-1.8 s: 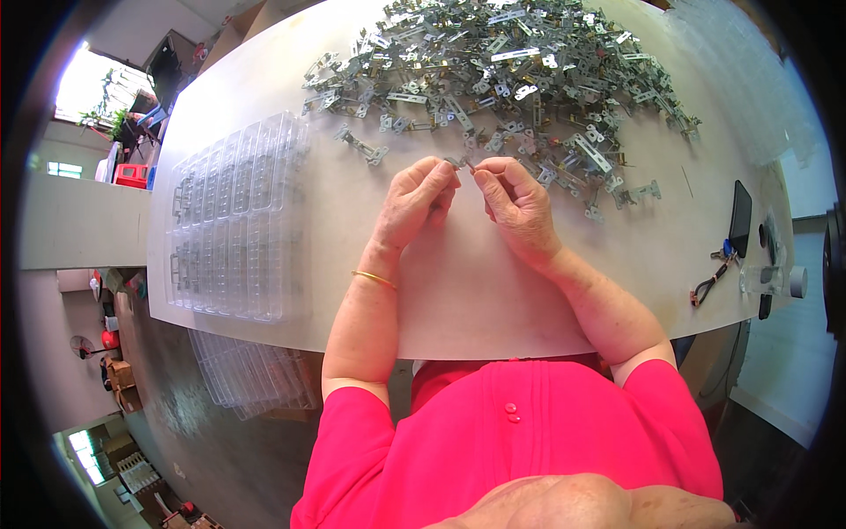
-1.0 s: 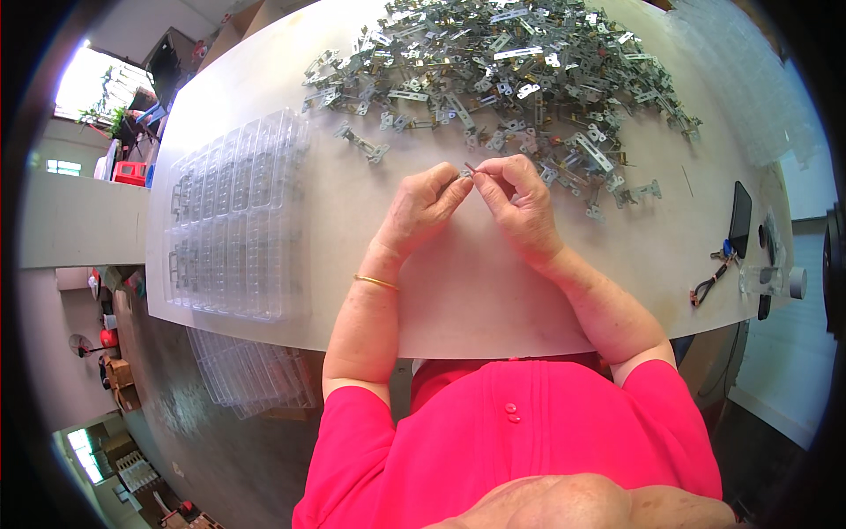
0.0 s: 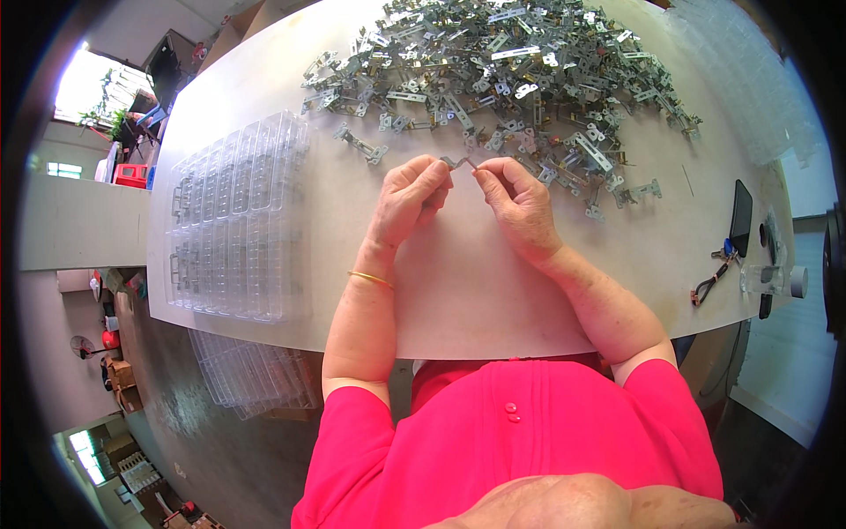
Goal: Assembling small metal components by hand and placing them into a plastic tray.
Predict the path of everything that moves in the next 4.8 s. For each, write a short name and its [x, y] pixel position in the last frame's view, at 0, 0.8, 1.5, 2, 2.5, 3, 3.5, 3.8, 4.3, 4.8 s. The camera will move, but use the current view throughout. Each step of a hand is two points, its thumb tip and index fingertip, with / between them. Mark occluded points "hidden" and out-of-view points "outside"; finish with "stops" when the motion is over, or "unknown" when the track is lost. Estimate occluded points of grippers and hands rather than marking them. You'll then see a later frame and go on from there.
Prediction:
thin metal pin: [471, 164] [479, 163] [485, 159] [471, 165] [462, 173] [485, 156] [499, 154] [509, 143] [478, 167] [479, 175]
slotted metal bracket: [449, 164] [473, 191] [472, 175] [461, 160] [461, 167] [460, 152] [481, 176] [460, 143] [267, 180] [175, 197]
left hand: [440, 161]/[447, 186] [474, 204]/[455, 212] [460, 189]/[466, 180] [456, 180]/[458, 163] [457, 181]/[456, 159] [447, 175]/[452, 165] [480, 190]/[472, 175] [461, 159]/[451, 155] [264, 200]/[263, 200] [178, 201]/[176, 209]
right hand: [479, 175]/[479, 175] [482, 173]/[476, 170] [490, 166]/[484, 164] [479, 176]/[479, 174] [481, 180]/[481, 174] [486, 169]/[486, 164] [504, 161]/[497, 154] [509, 160]/[504, 149] [487, 176]/[481, 173] [486, 182]/[481, 180]

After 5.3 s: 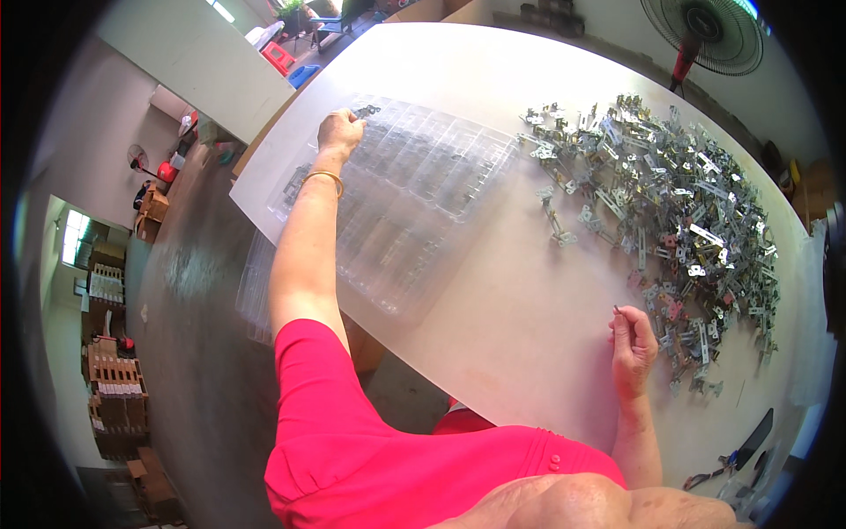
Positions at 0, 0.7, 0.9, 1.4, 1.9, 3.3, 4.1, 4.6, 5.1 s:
thin metal pin: [616, 308] [607, 305] [607, 304] [598, 296] [614, 291] [587, 254] [586, 260] [591, 265] [591, 257]
slotted metal bracket: [554, 218] [554, 218] [554, 218] [543, 207] [558, 268] [572, 247] [573, 258] [577, 267] [568, 246]
left hand: [365, 123]/[355, 124] [428, 125]/[418, 119] [537, 238]/[537, 220] [552, 232]/[551, 221] [535, 259]/[539, 260] [567, 245]/[566, 255] [569, 255]/[562, 260] [575, 269]/[569, 269] [560, 241]/[560, 253]
right hand: [617, 318]/[616, 312] [610, 315]/[611, 312] [610, 314]/[611, 311] [602, 308]/[602, 304] [614, 302]/[611, 300] [590, 268]/[590, 261] stops

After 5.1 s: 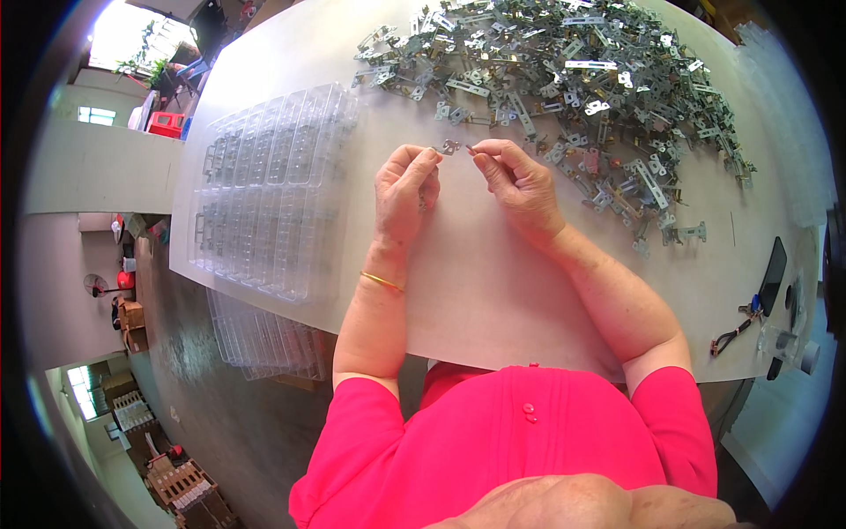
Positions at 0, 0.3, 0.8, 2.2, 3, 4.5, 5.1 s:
thin metal pin: [469, 149] [462, 149] [462, 152] [495, 137] [461, 159] [471, 150] [466, 155]
slotted metal bracket: [443, 151] [445, 151] [461, 162] [459, 152] [439, 154] [441, 156] [451, 161]
left hand: [428, 151]/[436, 161] [430, 152]/[438, 161] [450, 162]/[447, 167] [430, 152]/[450, 133] [432, 161]/[448, 172] [432, 163]/[448, 177] [440, 166]/[450, 179]
right hand: [477, 160]/[476, 153] [476, 164]/[474, 155] [482, 164]/[472, 157] [499, 145]/[491, 144] [471, 170]/[469, 166] [480, 162]/[478, 156] [477, 167]/[471, 161]

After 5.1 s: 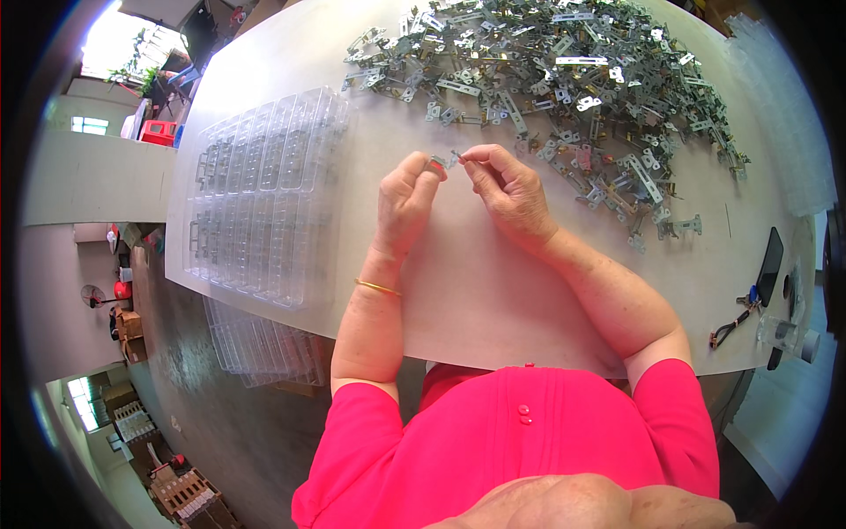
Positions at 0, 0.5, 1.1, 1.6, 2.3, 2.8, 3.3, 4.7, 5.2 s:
thin metal pin: [457, 155] [456, 158] [466, 155] [468, 134] [453, 163] [486, 137] [495, 128] [486, 133] [486, 142]
slotted metal bracket: [443, 161] [455, 175] [451, 168] [454, 153] [455, 152] [477, 158] [463, 143] [219, 217] hidden
left hand: [432, 167]/[442, 180] [447, 179]/[445, 185] [446, 176]/[442, 176] [453, 176]/[460, 171] [454, 169]/[447, 154] [461, 176]/[464, 169] [460, 160]/[448, 152] [223, 223]/[218, 226] [228, 222]/[224, 223]
right hand: [469, 167]/[463, 161] [473, 167]/[462, 162] [473, 158]/[465, 156] [486, 150]/[478, 140] [472, 168]/[469, 159] [494, 148]/[486, 137] [505, 137]/[497, 129] [494, 145]/[485, 138] [492, 152]/[484, 145]

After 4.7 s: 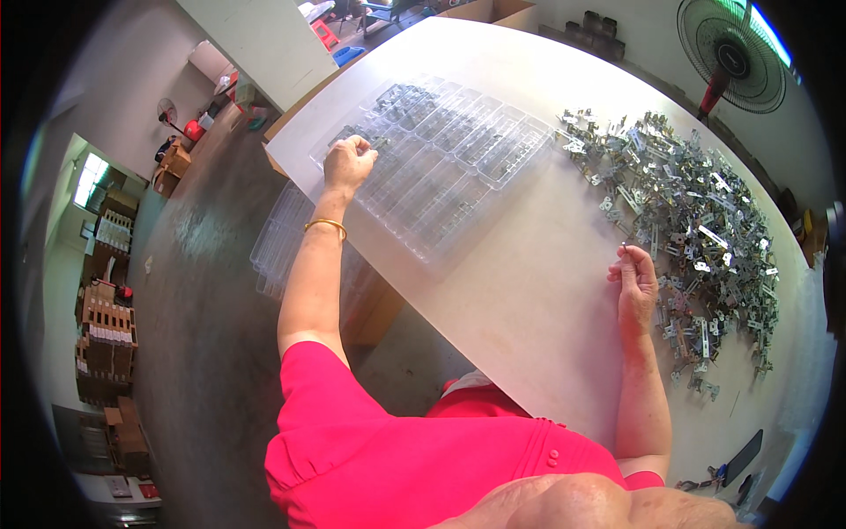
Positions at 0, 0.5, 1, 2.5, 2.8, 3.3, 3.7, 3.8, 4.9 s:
thin metal pin: [624, 245] [621, 250] [579, 254] [526, 346] [529, 345] [544, 336] [555, 330] [559, 331] [601, 289]
metal bracket with brass pin: hidden hidden hidden [646, 268] [599, 265] [569, 283] [582, 285] [586, 277] [605, 255]
left hand: [374, 152]/[367, 150] [378, 155]/[372, 153] [507, 178]/[507, 171] [633, 268]/[632, 255] [577, 271]/[576, 258] [550, 271]/[561, 252] [574, 288]/[586, 272] [577, 285]/[585, 272] [603, 247]/[606, 253]
right hand: [624, 257]/[621, 248] [620, 260]/[618, 252] [587, 265]/[586, 259] [539, 351]/[537, 347] [546, 354]/[541, 346] [558, 345]/[554, 337] [564, 342]/[561, 334] [566, 340]/[565, 333] [603, 307]/[599, 299]

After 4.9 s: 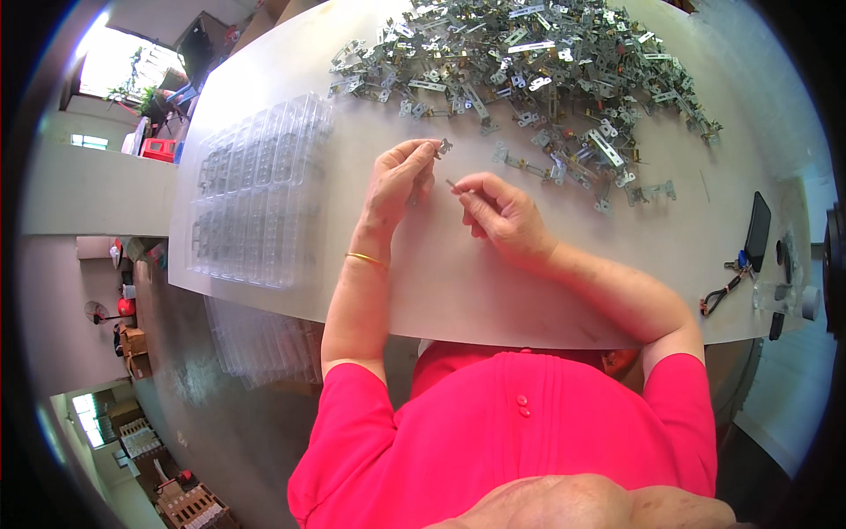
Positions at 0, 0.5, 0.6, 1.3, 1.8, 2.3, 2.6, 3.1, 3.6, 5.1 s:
thin metal pin: [451, 184] [440, 143] [438, 145] [444, 154] [452, 153] [475, 136] [447, 148] [443, 153] [439, 155] [452, 150]
metal bracket with brass pin: [439, 149] [429, 152] [427, 151] [433, 157] [451, 162] [461, 159] [419, 147] [428, 154] [445, 170] [420, 152]
left hand: [429, 145]/[440, 146] [417, 145]/[419, 151] [414, 145]/[417, 151] [422, 149]/[420, 154] [449, 160]/[443, 160] [446, 154]/[443, 155] [406, 140]/[410, 147] [413, 147]/[416, 153] [433, 164]/[430, 164] [406, 147]/[425, 133]
right hand: [465, 198]/[457, 194] [449, 156]/[444, 153] [447, 156]/[443, 154] [451, 166]/[449, 151] [460, 162]/[456, 158] [476, 148]/[471, 143] [456, 159]/[450, 155] [453, 164]/[447, 161] [456, 165]/[445, 162] [459, 154]/[453, 157]

